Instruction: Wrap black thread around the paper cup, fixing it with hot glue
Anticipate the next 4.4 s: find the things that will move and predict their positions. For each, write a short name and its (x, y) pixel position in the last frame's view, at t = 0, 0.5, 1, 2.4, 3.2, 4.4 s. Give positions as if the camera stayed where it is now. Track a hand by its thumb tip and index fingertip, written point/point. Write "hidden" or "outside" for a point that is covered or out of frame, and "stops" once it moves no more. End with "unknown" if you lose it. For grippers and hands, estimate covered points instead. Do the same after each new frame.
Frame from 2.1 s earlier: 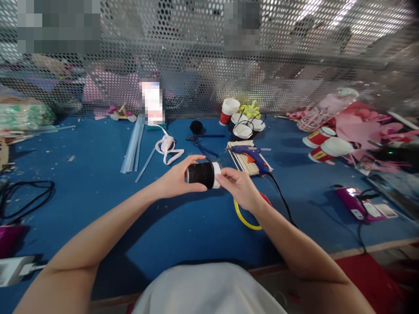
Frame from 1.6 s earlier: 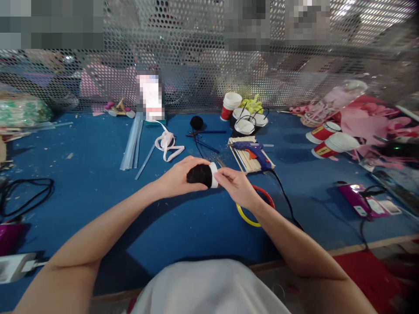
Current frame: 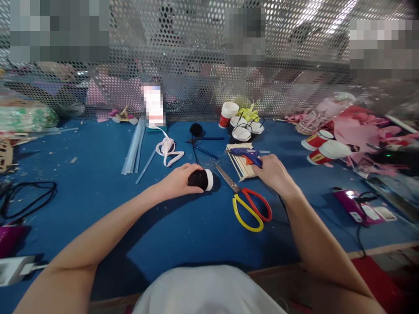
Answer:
blue hot glue gun: (251, 156) (254, 153) (235, 178) (232, 184) (234, 185) (235, 180)
left hand: (203, 191)/(204, 171) (197, 191)/(200, 170) (195, 189)/(199, 169) (195, 191)/(198, 171) stops
right hand: (254, 165)/(257, 164) (246, 165)/(249, 167) (228, 188)/(233, 190) (230, 191)/(228, 190) (232, 191)/(230, 192) (229, 190)/(236, 192)

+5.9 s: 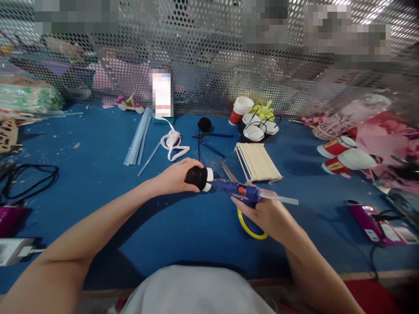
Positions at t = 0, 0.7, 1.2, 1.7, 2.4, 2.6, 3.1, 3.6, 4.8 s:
paper cup wrapped in black thread: (199, 178) (200, 181) (200, 182) (200, 179) (202, 175) (204, 177) (208, 187) (206, 185) (209, 184)
blue hot glue gun: (241, 191) (243, 183) (242, 181) (246, 181) (262, 153) (260, 155) (267, 161) stops
black thread strand: (200, 154) (200, 154) (200, 154) (200, 154) (200, 154) (200, 154) (213, 160) (223, 163) (220, 162)
left hand: (200, 190)/(203, 169) (199, 194)/(206, 172) (199, 194)/(207, 173) (200, 193)/(206, 171) (204, 189)/(207, 164) (204, 191)/(210, 166) (206, 204)/(209, 178) (207, 198)/(209, 170) (207, 202)/(214, 173)
right hand: (238, 197)/(235, 197) (236, 192)/(237, 187) (234, 189)/(238, 186) (237, 189)/(239, 188) (262, 157)/(269, 161) (259, 156)/(261, 156) (213, 165)/(206, 167) (222, 158)/(225, 165) (216, 163)/(224, 171)

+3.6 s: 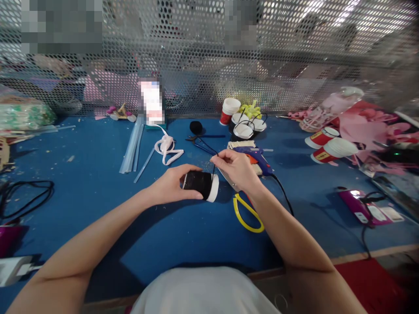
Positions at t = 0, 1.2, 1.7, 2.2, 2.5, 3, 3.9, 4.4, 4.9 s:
paper cup wrapped in black thread: (200, 185) (203, 184) (203, 185) (204, 185) (202, 180) (203, 177) (206, 175) (199, 176) (201, 186)
black thread strand: (214, 163) (211, 162) (211, 163) (211, 163) (208, 159) (200, 161) stops
left hand: (202, 197)/(202, 171) (202, 202)/(207, 173) (202, 203)/(206, 173) (203, 203)/(206, 172) (203, 196)/(203, 167) (205, 189)/(202, 165) (185, 160)/(183, 171) (197, 173)/(196, 162) (200, 193)/(208, 168)
right hand: (213, 158)/(217, 164) (208, 163)/(216, 171) (207, 165)/(215, 171) (207, 165)/(215, 172) (219, 156)/(216, 164) (219, 177)/(217, 184) (222, 178)/(219, 183) (232, 171)/(226, 171) (256, 162)/(259, 157)

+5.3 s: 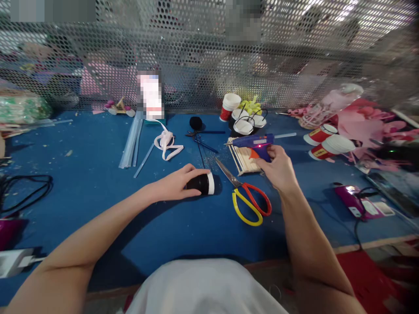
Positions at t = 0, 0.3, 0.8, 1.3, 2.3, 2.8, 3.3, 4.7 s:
blue hot glue gun: (257, 145) (244, 159) (247, 162) (245, 176) (239, 177) (242, 181) (242, 185) (241, 181)
right hand: (254, 158)/(261, 150) (236, 173)/(234, 168) (237, 176)/(232, 174) (236, 188)/(239, 192) (232, 187)/(244, 197) (233, 192)/(242, 196) (235, 194)/(239, 195) (236, 190)/(238, 191)

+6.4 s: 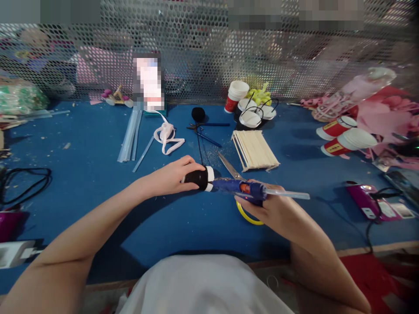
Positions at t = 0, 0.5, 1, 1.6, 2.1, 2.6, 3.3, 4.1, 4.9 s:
paper cup wrapped in black thread: (199, 179) (200, 179) (199, 181) (202, 179) (201, 176) (203, 176) (205, 172) (205, 172) (204, 167)
blue hot glue gun: (244, 188) (274, 141) (255, 143) (259, 148) stops
black thread strand: (200, 150) (200, 150) (200, 150) (206, 158) (214, 156) (212, 154) (211, 151) (211, 150) (203, 158)
left hand: (197, 186)/(206, 171) (197, 188)/(206, 172) (198, 190)/(206, 172) (199, 193)/(201, 168) (200, 189)/(204, 165) (200, 191)/(206, 164) (200, 187)/(207, 161) (201, 187)/(207, 160) (201, 180)/(205, 154)
right hand: (239, 198)/(239, 193) (265, 150)/(268, 154) (249, 142)/(250, 146) (207, 160)/(208, 163) (216, 148)/(215, 154) (213, 152)/(213, 156) (214, 154)/(214, 157) (214, 154)/(215, 158) (226, 155)/(221, 159)

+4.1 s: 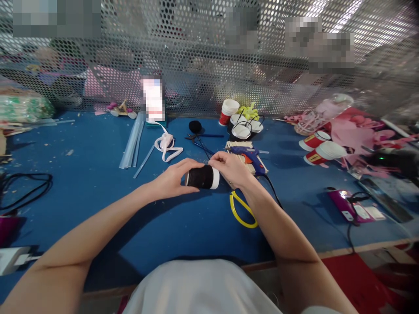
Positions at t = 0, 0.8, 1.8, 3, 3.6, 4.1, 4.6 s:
paper cup wrapped in black thread: (203, 177) (202, 172) (199, 183) (200, 187) stops
blue hot glue gun: (250, 156) (250, 156) (250, 156) (254, 145) (243, 172) (239, 178) (239, 179)
black thread strand: (208, 157) (202, 163) stops
left hand: (199, 190)/(205, 166) (199, 185)/(202, 161) (198, 195)/(205, 173) (196, 198)/(206, 179) (193, 196)/(205, 181) stops
right hand: (210, 161)/(211, 165) (221, 161)/(217, 166) (210, 181)/(208, 184) (253, 159)/(260, 149) (233, 183)/(236, 187) (230, 188)/(241, 195) (231, 188)/(238, 193)

